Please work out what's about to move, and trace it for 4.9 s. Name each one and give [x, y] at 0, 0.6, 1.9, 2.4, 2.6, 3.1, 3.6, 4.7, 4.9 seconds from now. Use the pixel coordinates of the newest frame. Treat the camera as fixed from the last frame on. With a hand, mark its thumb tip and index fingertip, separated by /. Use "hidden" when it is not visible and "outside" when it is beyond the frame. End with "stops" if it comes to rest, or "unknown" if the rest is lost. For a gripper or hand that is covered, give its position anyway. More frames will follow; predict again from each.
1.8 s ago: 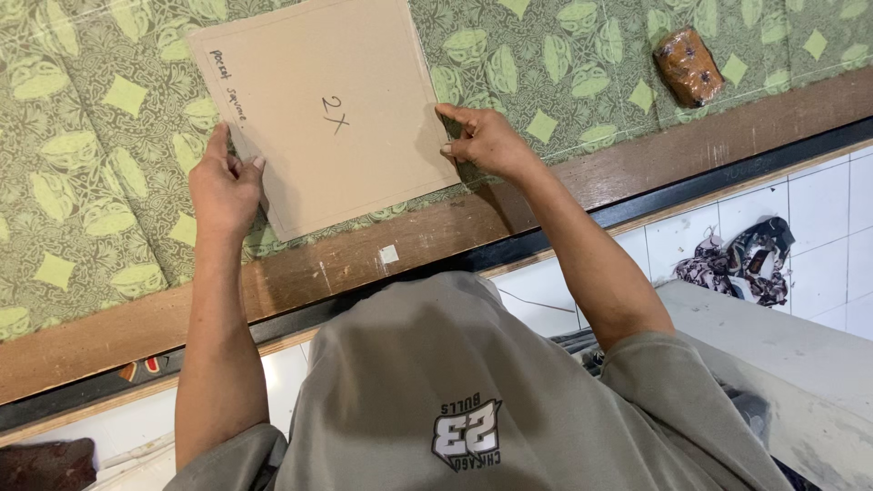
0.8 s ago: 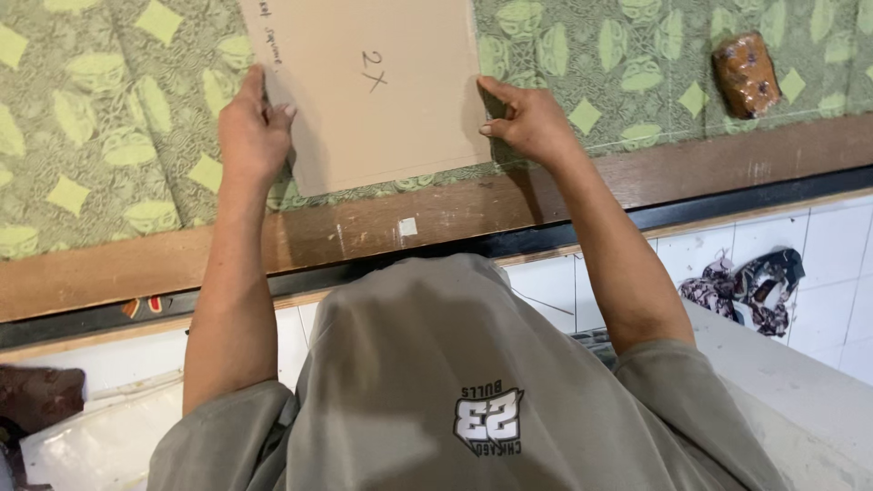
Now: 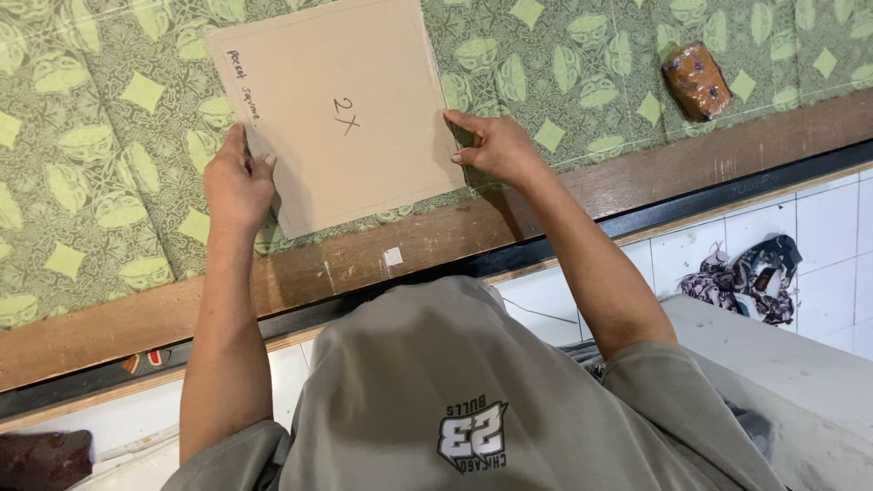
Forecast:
square cardboard template marked 2X: [341, 113] [338, 112] [341, 114] [337, 117] [366, 132] stops
brown plastic-wrapped weight: [696, 82] [696, 82] [696, 82] [696, 82] [696, 82] [682, 79] [672, 77] [312, 134] [331, 136]
left hand: [268, 160]/[240, 127] [268, 159]/[240, 126] [289, 178]/[277, 148] [340, 175]/[301, 133] [362, 190]/[307, 127] [335, 201]/[277, 135] [337, 204]/[276, 136] [331, 215]/[281, 150] [301, 201]/[281, 153]
right hand: [455, 161]/[448, 112] [455, 162]/[449, 111] [457, 161]/[451, 111] [450, 163]/[443, 113] [441, 168]/[434, 123] [617, 81]/[645, 35] [664, 102]/[696, 43] [337, 143]/[346, 88] [351, 123]/[351, 91]

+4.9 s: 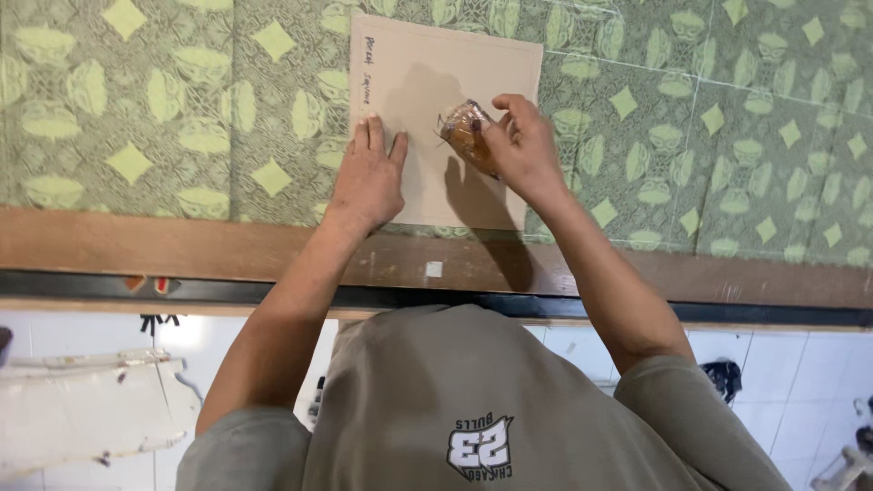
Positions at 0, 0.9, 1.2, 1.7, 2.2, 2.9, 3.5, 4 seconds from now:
brown plastic-wrapped weight: [472, 136] [524, 152] stops
white tailor's chalk: hidden [422, 65] [422, 60] [418, 66] [416, 75] [407, 213] [441, 223] [416, 221]
left hand: [400, 181]/[402, 133] [413, 193]/[428, 161] [414, 192]/[429, 159] [413, 194]/[426, 161] [384, 86]/[413, 46] [407, 134]/[418, 101] [411, 201]/[420, 169] [406, 218]/[421, 169]
right hand: [486, 133]/[493, 108] [422, 66]/[429, 63] [424, 60]/[431, 59] [421, 63]/[427, 64] [419, 74]/[427, 74] [407, 213]/[412, 213] [439, 230]/[441, 225] [422, 239]/[419, 231]

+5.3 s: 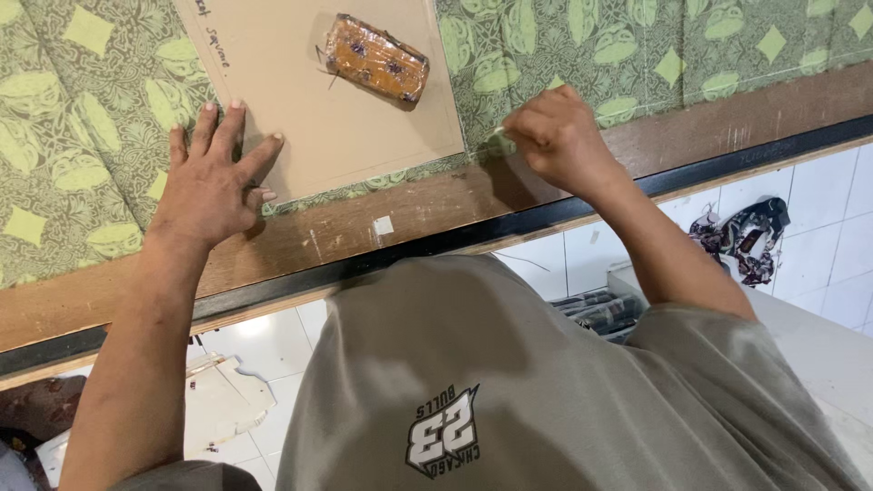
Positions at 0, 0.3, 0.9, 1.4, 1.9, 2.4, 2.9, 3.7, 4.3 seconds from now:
square cardboard template marked 2X: [327, 68] [327, 68] [327, 68] [327, 68] [327, 68] [327, 68] [327, 68] [348, 100] [161, 163]
brown plastic-wrapped weight: [377, 60] [377, 60] [377, 60] [377, 60] [377, 60] [377, 60] [377, 60] [392, 99] [625, 91]
white tailor's chalk: [501, 131] [453, 137] [441, 137] outside outside outside outside hidden hidden
left hand: [261, 196]/[278, 139] [255, 198]/[271, 139] [245, 96]/[218, 60] [245, 69]/[204, 25] [244, 72]/[203, 13] [237, 75]/[202, 9] [228, 72]/[194, 4] [284, 194]/[225, 162] [145, 300]/[112, 298]
right hand: [512, 129]/[511, 131] [468, 138]/[462, 137] [448, 141]/[441, 140] [376, 5]/outside outside outside outside [379, 146]/[373, 77] [573, 110]/[612, 61]

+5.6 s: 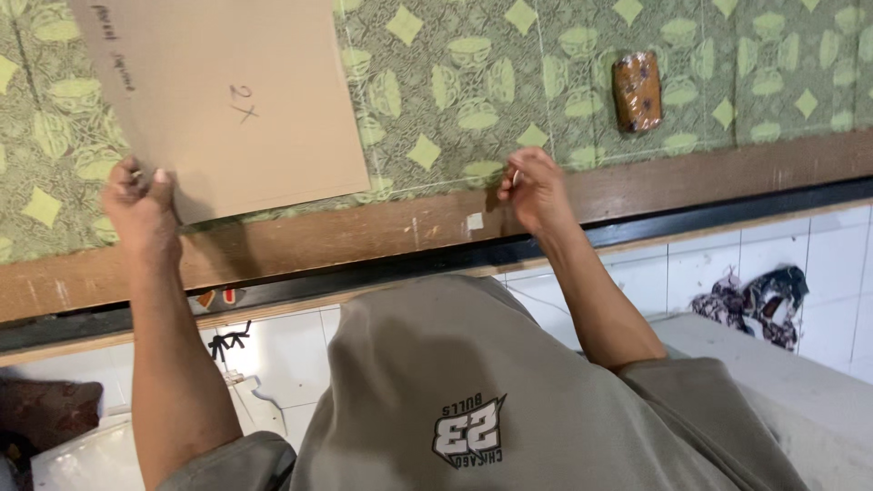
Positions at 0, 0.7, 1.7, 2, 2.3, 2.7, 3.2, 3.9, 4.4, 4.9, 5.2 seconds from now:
square cardboard template marked 2X: [235, 98] [294, 82] [297, 88] [294, 89] [296, 89] [303, 83] [302, 86] [309, 88] [291, 93] stops
left hand: [166, 176]/[143, 158] [239, 155]/[205, 133] [240, 165]/[198, 132] [240, 165]/[199, 132] [242, 164]/[199, 133] [243, 157]/[200, 123] [240, 162]/[199, 123] [235, 169]/[213, 127] [366, 132]/[356, 84] [377, 142]/[364, 75] [376, 144]/[362, 77]
right hand: [511, 160]/[516, 160] [403, 148]/[406, 110] [403, 150]/[406, 116] [404, 150]/[406, 116] [405, 150]/[407, 115] [407, 150]/[409, 116] [406, 153]/[407, 116] [405, 154]/[408, 118] [402, 151]/[403, 117] stops

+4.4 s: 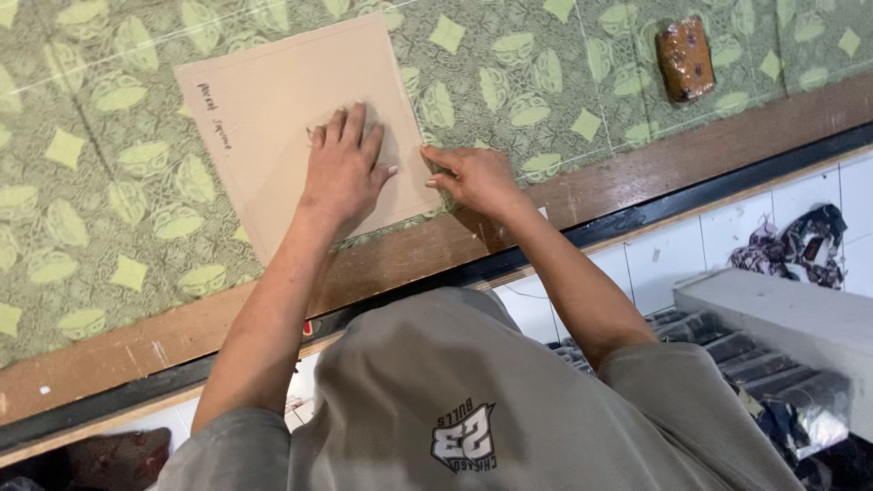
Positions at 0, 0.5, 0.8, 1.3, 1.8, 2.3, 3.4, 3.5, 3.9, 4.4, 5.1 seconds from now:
brown plastic-wrapped weight: [685, 59] [685, 59] [685, 59] [685, 59] [685, 59] [685, 59] [685, 59] [685, 59] [685, 59] [685, 59] [664, 55]
white tailor's chalk: hidden hidden hidden hidden [424, 82] [390, 54] [430, 156] [421, 139] [481, 158] [557, 184] hidden
left hand: [392, 172]/[375, 126] [404, 181]/[382, 116] [403, 182]/[380, 119] [398, 183]/[400, 129] [396, 168]/[389, 121] [393, 176]/[383, 114] [408, 184]/[388, 119] [406, 182]/[390, 119] [408, 194]/[390, 121] [410, 195]/[386, 116] [399, 198]/[373, 123]
right hand: [428, 184]/[424, 150] [427, 182]/[422, 147] [426, 183]/[421, 149] [435, 149]/[435, 125] [422, 81]/[426, 76] [390, 50]/[397, 43] [434, 157]/[435, 150] [423, 139]/[424, 133] [424, 160]/[430, 161] [566, 177]/[562, 168] [649, 85]/[686, 58]

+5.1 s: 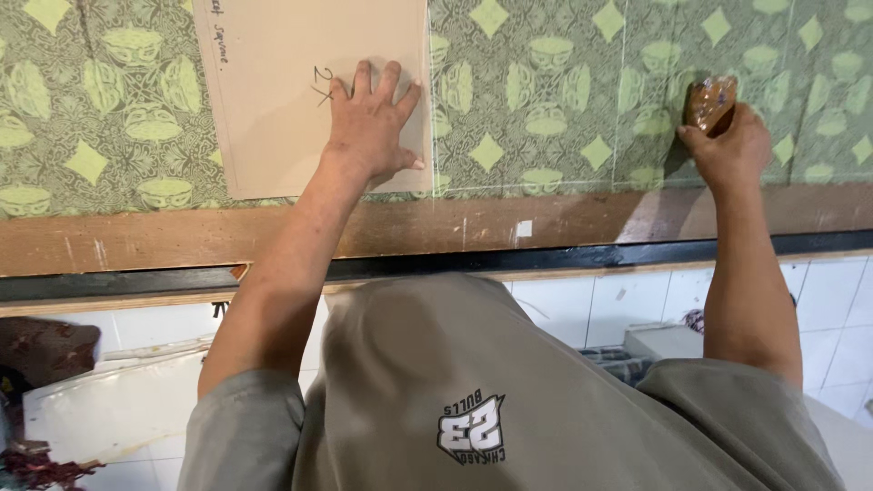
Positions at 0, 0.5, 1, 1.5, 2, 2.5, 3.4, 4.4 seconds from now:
square cardboard template marked 2X: [318, 82] [318, 82] [318, 82] [318, 82] [318, 82] [318, 82] [318, 82] [380, 64]
brown plastic-wrapped weight: [711, 106] [340, 17] [196, 83] [237, 67] [237, 67] [280, 79] [572, 153] [577, 164]
white tailor's chalk: hidden hidden hidden [522, 113] [466, 112] hidden hidden hidden
left hand: [420, 171]/[415, 84] [406, 155]/[401, 77] [389, 146]/[385, 97] [270, 167]/[265, 144] [302, 185]/[304, 151] [308, 186]/[306, 144] [307, 180]/[302, 128] [312, 174]/[304, 124]
right hand: [682, 131]/[724, 116] [376, 70]/outside [297, 80]/[281, 11] [518, 115]/[514, 90] [460, 103]/[459, 94] [356, 111]/[342, 44] [540, 149]/[557, 136] [481, 149]/[486, 135]

